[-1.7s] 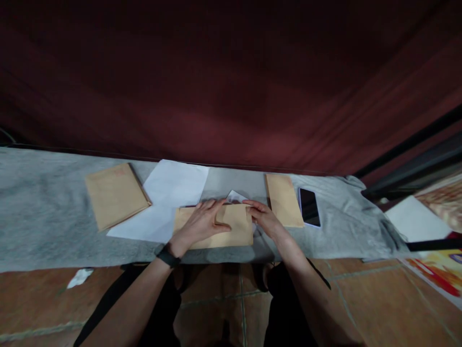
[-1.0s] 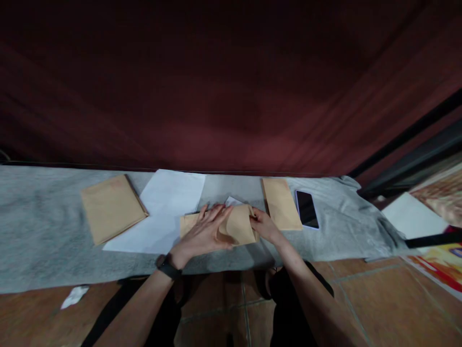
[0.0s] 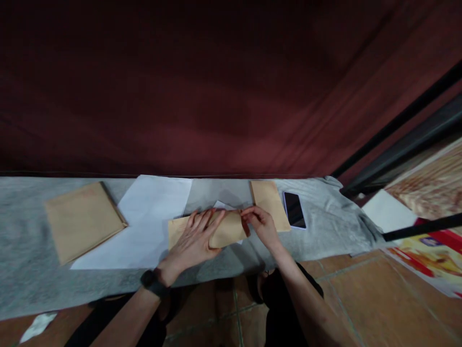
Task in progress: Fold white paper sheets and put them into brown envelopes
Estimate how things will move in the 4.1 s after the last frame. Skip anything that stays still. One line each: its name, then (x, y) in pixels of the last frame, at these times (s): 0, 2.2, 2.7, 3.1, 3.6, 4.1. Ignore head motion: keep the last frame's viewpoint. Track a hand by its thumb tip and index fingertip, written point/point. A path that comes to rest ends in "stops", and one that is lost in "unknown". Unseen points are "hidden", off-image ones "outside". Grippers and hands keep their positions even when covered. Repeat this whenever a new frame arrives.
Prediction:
brown envelope: (208, 231) (224, 244) (221, 240) (219, 239) (198, 223) (190, 224)
folded white paper: (224, 206) (224, 206) (224, 206) (224, 206) (224, 206) (241, 226)
left hand: (219, 247)/(225, 213) (223, 269)/(237, 236) (208, 254)/(222, 224) (213, 250)/(232, 227) (202, 237)/(202, 205) (196, 237)/(197, 206)

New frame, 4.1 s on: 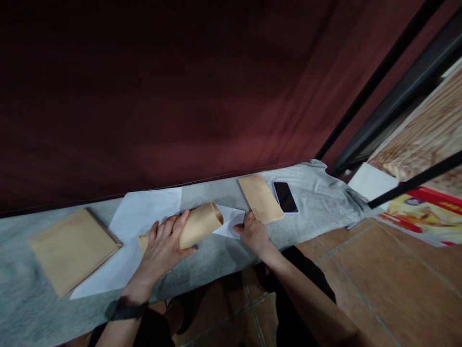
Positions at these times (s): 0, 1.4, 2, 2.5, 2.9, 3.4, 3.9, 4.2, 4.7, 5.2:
brown envelope: (184, 231) (186, 231) (192, 232) (202, 231) (205, 231) (208, 230) (211, 219) (214, 213) (211, 215) (211, 222)
folded white paper: (230, 222) (241, 202) (242, 213) (239, 215) (239, 213) (240, 211) (239, 219) (238, 224) hidden hidden
left hand: (193, 242)/(188, 212) (196, 243)/(186, 212) (200, 244)/(194, 212) (211, 247)/(204, 213) (215, 247)/(209, 213) (218, 246)/(212, 213) (195, 221)/(177, 211) (222, 235)/(218, 230) (210, 243)/(207, 235) (203, 232)/(203, 224)
right hand: (237, 227)/(245, 217) (261, 204)/(259, 202) (259, 210)/(258, 209) (243, 217)/(242, 220) (236, 221)/(234, 225) (238, 219)/(240, 212) unknown

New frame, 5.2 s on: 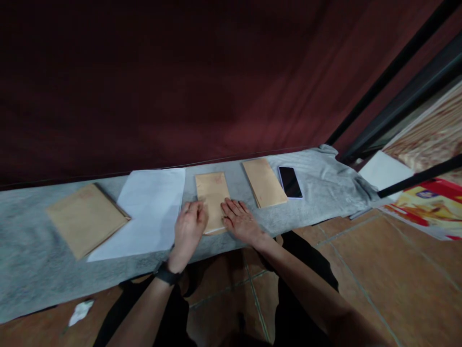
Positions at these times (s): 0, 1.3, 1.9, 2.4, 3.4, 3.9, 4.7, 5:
left hand: (206, 211)/(205, 203) (225, 235)/(228, 218) (220, 233)/(228, 224) (221, 231)/(228, 223) (218, 232)/(225, 222) (213, 233)/(215, 231) (209, 228)/(208, 231) (208, 228)/(210, 230)
right hand: (225, 220)/(221, 206) (234, 213)/(225, 211) (221, 202)/(219, 189) (217, 189)/(218, 178) (233, 229)/(224, 218) (232, 226)/(229, 225) (232, 223)/(227, 221) (216, 250)/(211, 230)

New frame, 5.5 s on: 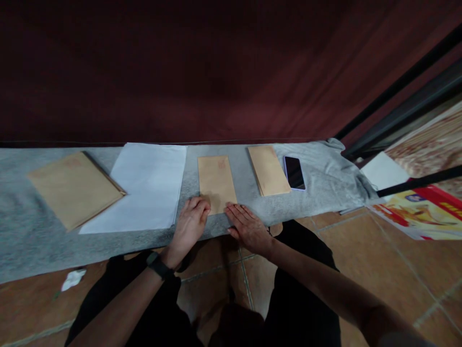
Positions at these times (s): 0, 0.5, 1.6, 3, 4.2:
left hand: (207, 210)/(210, 211) (229, 217)/(235, 203) (228, 183)/(229, 173) unknown
right hand: (228, 230)/(225, 210) (231, 220)/(226, 210) (226, 222)/(223, 208) (232, 218)/(229, 207) (243, 202)/(233, 212)

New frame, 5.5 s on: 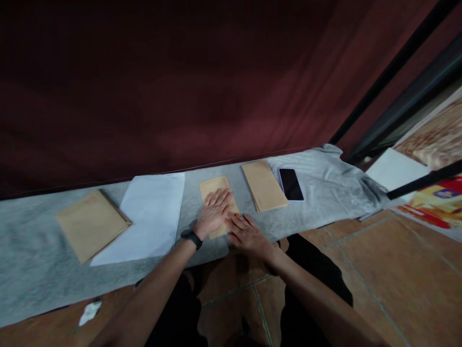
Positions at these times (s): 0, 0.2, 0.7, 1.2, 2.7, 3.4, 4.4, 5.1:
left hand: (228, 206)/(231, 194) (230, 224)/(231, 208) (234, 247)/(236, 224) (237, 248)/(237, 231) (226, 234)/(234, 229) (228, 213)/(230, 199) (231, 201)/(229, 188) (215, 201)/(211, 190)
right hand: (228, 237)/(223, 223) (234, 226)/(224, 224) (237, 222)/(226, 220) (230, 220)/(222, 216) (236, 228)/(230, 216) (236, 224)/(229, 219) (235, 237)/(226, 226) (238, 239)/(230, 226)

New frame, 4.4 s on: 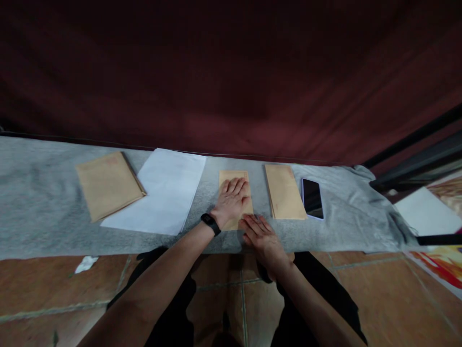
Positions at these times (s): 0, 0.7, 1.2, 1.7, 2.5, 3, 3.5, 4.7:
brown envelope: (235, 199) (236, 199) (236, 196) (236, 193) (264, 182) (283, 188) stops
left hand: (249, 198)/(249, 184) (233, 194)/(230, 181) (244, 223)/(245, 205) (242, 223)/(245, 204) (260, 201)/(248, 182) (277, 202)/(269, 184) (272, 205)/(270, 190) (205, 190)/(195, 175)
right hand: (246, 236)/(239, 223) (249, 239)/(244, 224) (256, 222)/(252, 213) (250, 217)/(252, 210) (287, 203)/(284, 196) (314, 215)/(311, 217) (306, 216)/(304, 219) (265, 212)/(258, 210)

